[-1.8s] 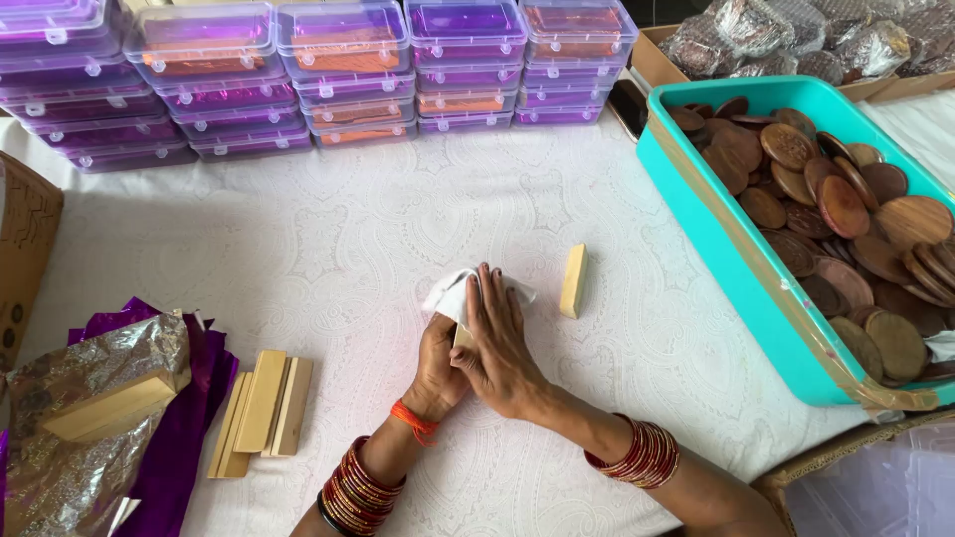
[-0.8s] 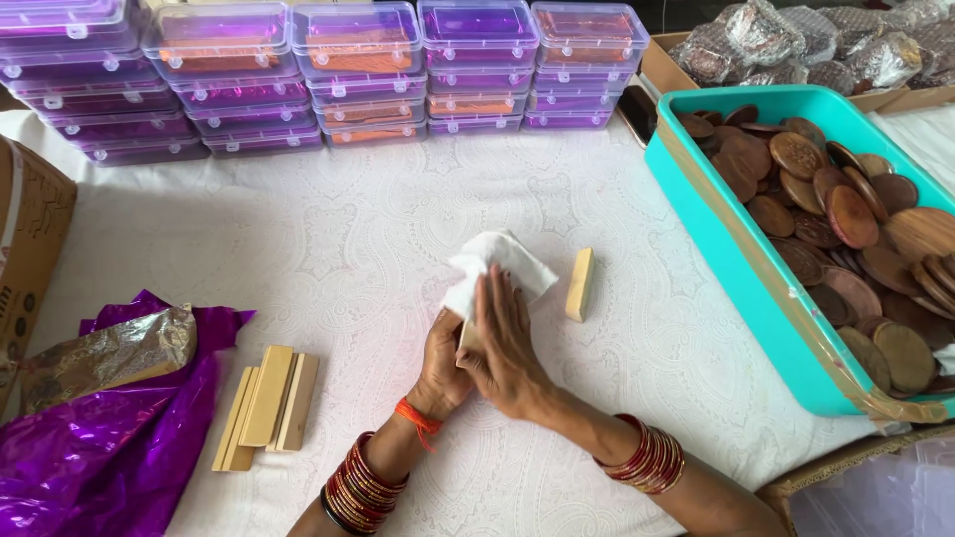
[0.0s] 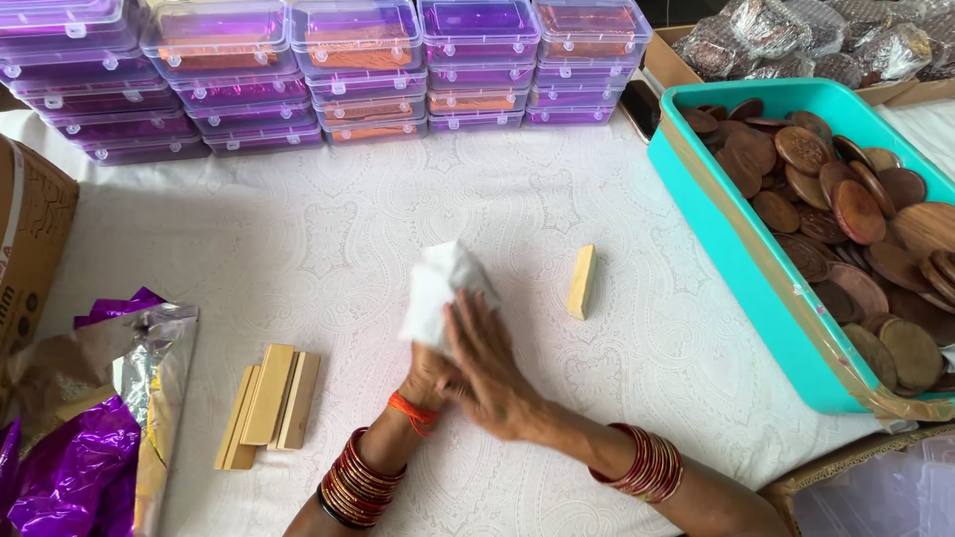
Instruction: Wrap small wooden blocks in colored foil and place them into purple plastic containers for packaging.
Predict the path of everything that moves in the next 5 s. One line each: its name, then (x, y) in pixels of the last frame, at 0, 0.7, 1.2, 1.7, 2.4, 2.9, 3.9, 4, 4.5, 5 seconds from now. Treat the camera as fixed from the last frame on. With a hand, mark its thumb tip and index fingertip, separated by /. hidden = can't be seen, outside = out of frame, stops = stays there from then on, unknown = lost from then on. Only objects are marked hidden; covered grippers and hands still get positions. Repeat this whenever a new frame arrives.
white wiping cloth: (445, 286) (472, 264) (467, 289) (507, 243) (583, 227) (518, 261) (499, 269) (515, 270) (526, 285) (477, 322)
small pale wooden block: (464, 342) (465, 347) (467, 345) (498, 331) (441, 292) (414, 305) stops
small pale wooden block: (582, 280) (582, 280) (582, 280) (582, 280) (582, 287) (532, 317) (492, 335) (497, 342) (508, 349) (476, 300)
left hand: (419, 304)/(455, 273) (454, 297)/(478, 282) (447, 300)/(479, 283) (488, 302)/(507, 294) (449, 297)/(441, 259) (518, 329)/(508, 293) (486, 311)/(482, 288) (495, 318)/(490, 293) (527, 346)/(550, 316) (455, 308)/(487, 304)
right hand: (443, 390)/(455, 309) (453, 375)/(479, 291) (454, 374)/(480, 292) (524, 278)/(534, 240) (559, 253)/(608, 212) (513, 303)/(541, 246) (528, 277)/(518, 264) (542, 265)/(529, 261) (541, 262)/(537, 277) (483, 347)/(484, 351)

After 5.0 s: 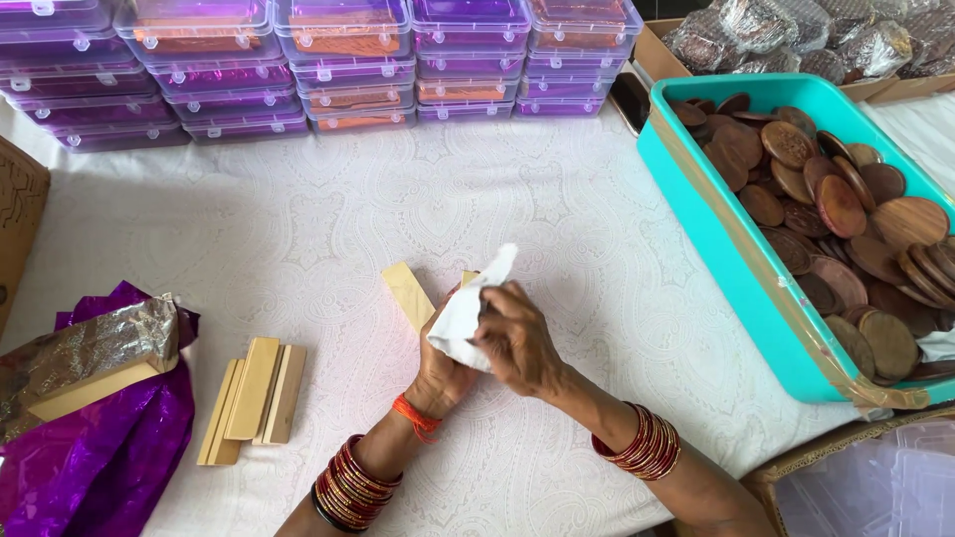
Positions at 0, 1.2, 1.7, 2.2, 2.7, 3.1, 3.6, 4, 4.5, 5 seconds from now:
white wiping cloth: (469, 313) (435, 332) (435, 332) (437, 327) (438, 324) (437, 344) (431, 340) (442, 326) (431, 326) (433, 338)
left hand: (445, 300)/(477, 295) (430, 314)/(452, 281) (426, 327)/(445, 285) (442, 325)/(464, 290) (413, 361)/(424, 295) (450, 314)/(445, 273) (451, 334)/(455, 293) (446, 319)/(461, 290) (448, 313)/(441, 277) (456, 321)/(446, 278)
right hand: (475, 338)/(475, 342) (441, 369)/(439, 295) (447, 364)/(444, 292) (450, 366)/(450, 286) (449, 357)/(458, 279) (448, 372)/(465, 298) (446, 377)/(457, 301) (456, 362)/(469, 289) (455, 371)/(470, 298) (453, 368)/(471, 297)

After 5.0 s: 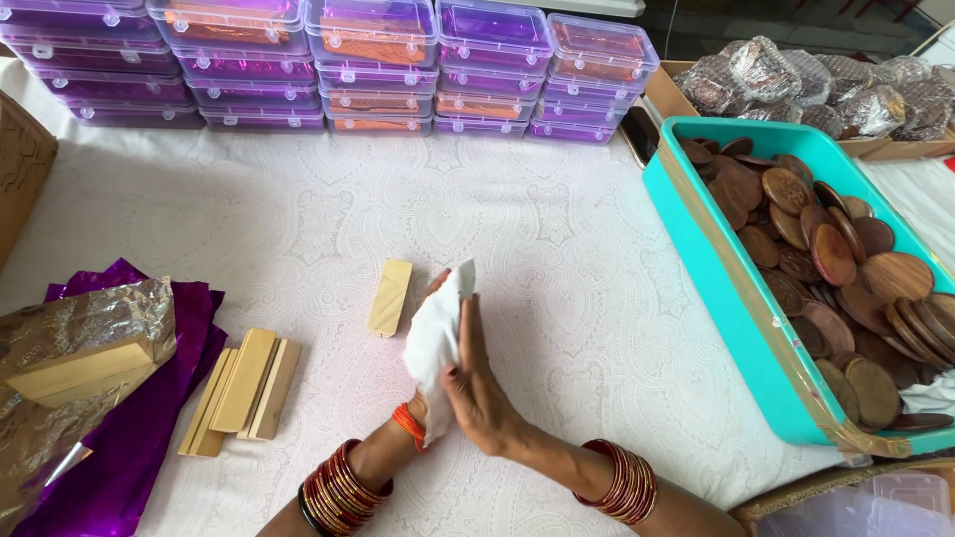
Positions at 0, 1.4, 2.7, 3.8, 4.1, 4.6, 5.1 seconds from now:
white wiping cloth: (434, 340) (473, 313) (494, 311) (477, 302) (466, 318) stops
left hand: (455, 326)/(448, 284) (454, 340)/(472, 309) (465, 327)/(473, 281) (468, 335)/(471, 307) (451, 319)/(469, 297) (441, 310)/(457, 271) (449, 314)/(464, 278)
right hand: (453, 372)/(474, 304) (476, 322)/(506, 270) (484, 341)/(481, 301) (491, 322)/(507, 275) (476, 358)/(491, 309) stops

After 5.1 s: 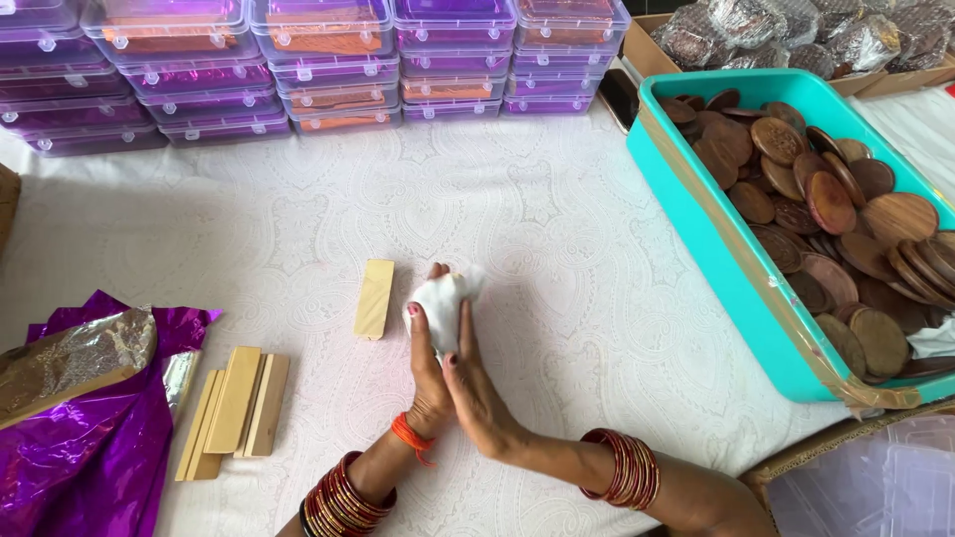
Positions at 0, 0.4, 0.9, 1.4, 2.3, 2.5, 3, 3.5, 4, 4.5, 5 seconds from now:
white wiping cloth: (442, 309) (463, 298) (476, 306) (484, 298) (469, 302) (477, 305) (457, 310) (490, 285) (460, 292) (420, 320) (521, 280)
small pale wooden block: hidden hidden hidden (473, 376) hidden hidden (453, 365) (479, 355) (475, 317) (471, 280) hidden
left hand: (425, 314)/(443, 273) (448, 327)/(456, 304) (443, 325)/(476, 304) (441, 321)/(479, 298) (433, 324)/(453, 297) (441, 320)/(472, 301) (405, 308)/(456, 292) (464, 318)/(475, 302) (491, 317)/(458, 278) (463, 313)/(453, 272) (472, 292)/(477, 266)
right hand: (451, 362)/(472, 302) (466, 324)/(490, 273) (487, 305)/(510, 264) (490, 300)/(518, 255) (473, 312)/(504, 262) (482, 311)/(508, 269) (477, 314)/(495, 273) (509, 286)/(524, 254) (484, 322)/(501, 262) (437, 361)/(446, 292) (544, 255)/(542, 230)

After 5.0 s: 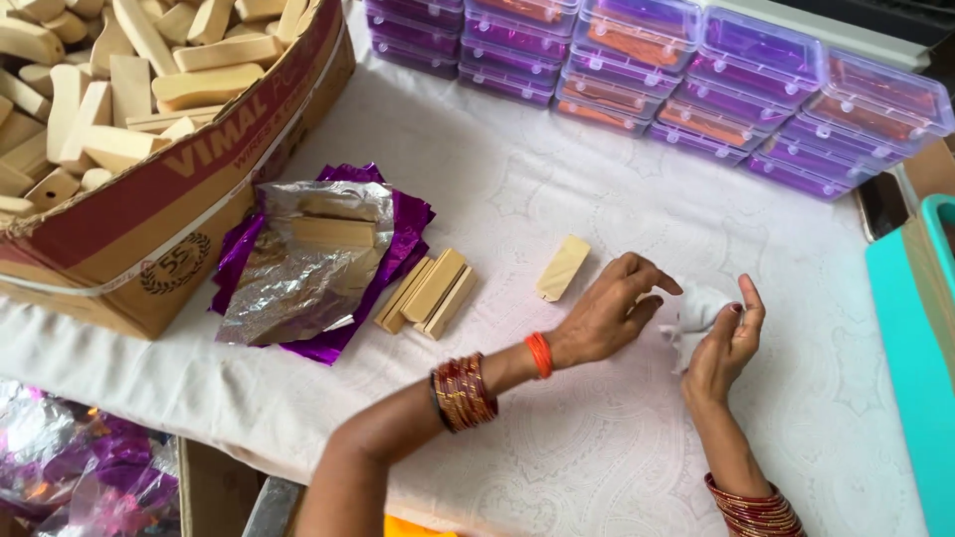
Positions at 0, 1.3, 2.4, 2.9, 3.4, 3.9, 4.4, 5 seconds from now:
white wiping cloth: (698, 316) hidden hidden hidden (663, 283) (585, 257) (517, 234) (455, 217)
small pale wooden block: (563, 268) (563, 268) (563, 268) (563, 268) (567, 260) (698, 272) (706, 281) (706, 281)
purple and silver foil sheet: (306, 265) (311, 244) (265, 210) (410, 269) (531, 375) (589, 355) (600, 414) (606, 393)
long tan wooden block: hidden (340, 226) (373, 228) (354, 245) stops
left hand: (653, 301)/(670, 281) (374, 274)/(357, 267) (249, 235)/(258, 235) (437, 335)/(430, 321) (573, 361)/(569, 349) (643, 374)/(650, 360) (651, 403)/(666, 387) (636, 410)/(661, 396)
right hand: (733, 305)/(741, 281) (380, 213)/(380, 212) (404, 232)/(404, 214) (559, 238)/(553, 217) (556, 300)/(543, 262) (663, 313)/(678, 285) (534, 240)/(513, 215) (447, 256)/(444, 224)

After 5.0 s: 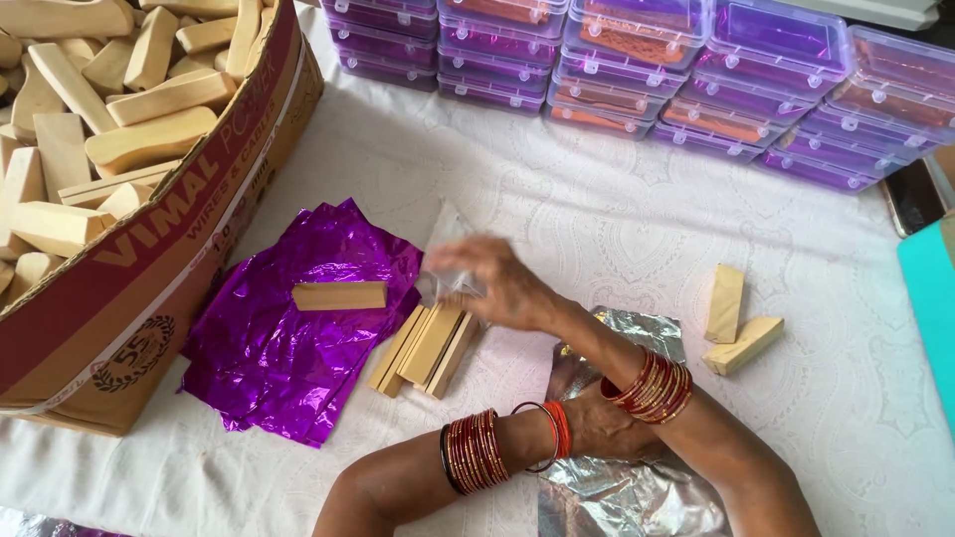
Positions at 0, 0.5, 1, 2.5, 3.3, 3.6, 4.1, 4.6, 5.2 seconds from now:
white wiping cloth: (448, 257) (469, 288) stops
small pale wooden block: (724, 303) (724, 303) (724, 303) (767, 297) (722, 287) (700, 301) (694, 303) (647, 352) (644, 360)
purple and silver foil sheet: (627, 433) (616, 411) (611, 407) (628, 416) (650, 427) (647, 428) stops
pair of grooved wooden blocks: (439, 343) (445, 357) (459, 250) (459, 264) stops
left hand: (660, 446)/(686, 431) (640, 442)/(662, 429) (646, 377)/(670, 376) (696, 427)/(703, 361) (715, 431)/(713, 358) (714, 427)/(704, 367) (650, 357)/(651, 316) (628, 378)/(638, 303) (621, 384)/(631, 342)
right hand: (443, 300)/(437, 265) (467, 364)/(431, 339) (462, 273)/(467, 233) (748, 342)/(756, 297) (743, 320)/(764, 293) (713, 342)/(728, 303) (716, 335)/(725, 301) (674, 370)/(678, 335) (672, 386)/(670, 345)

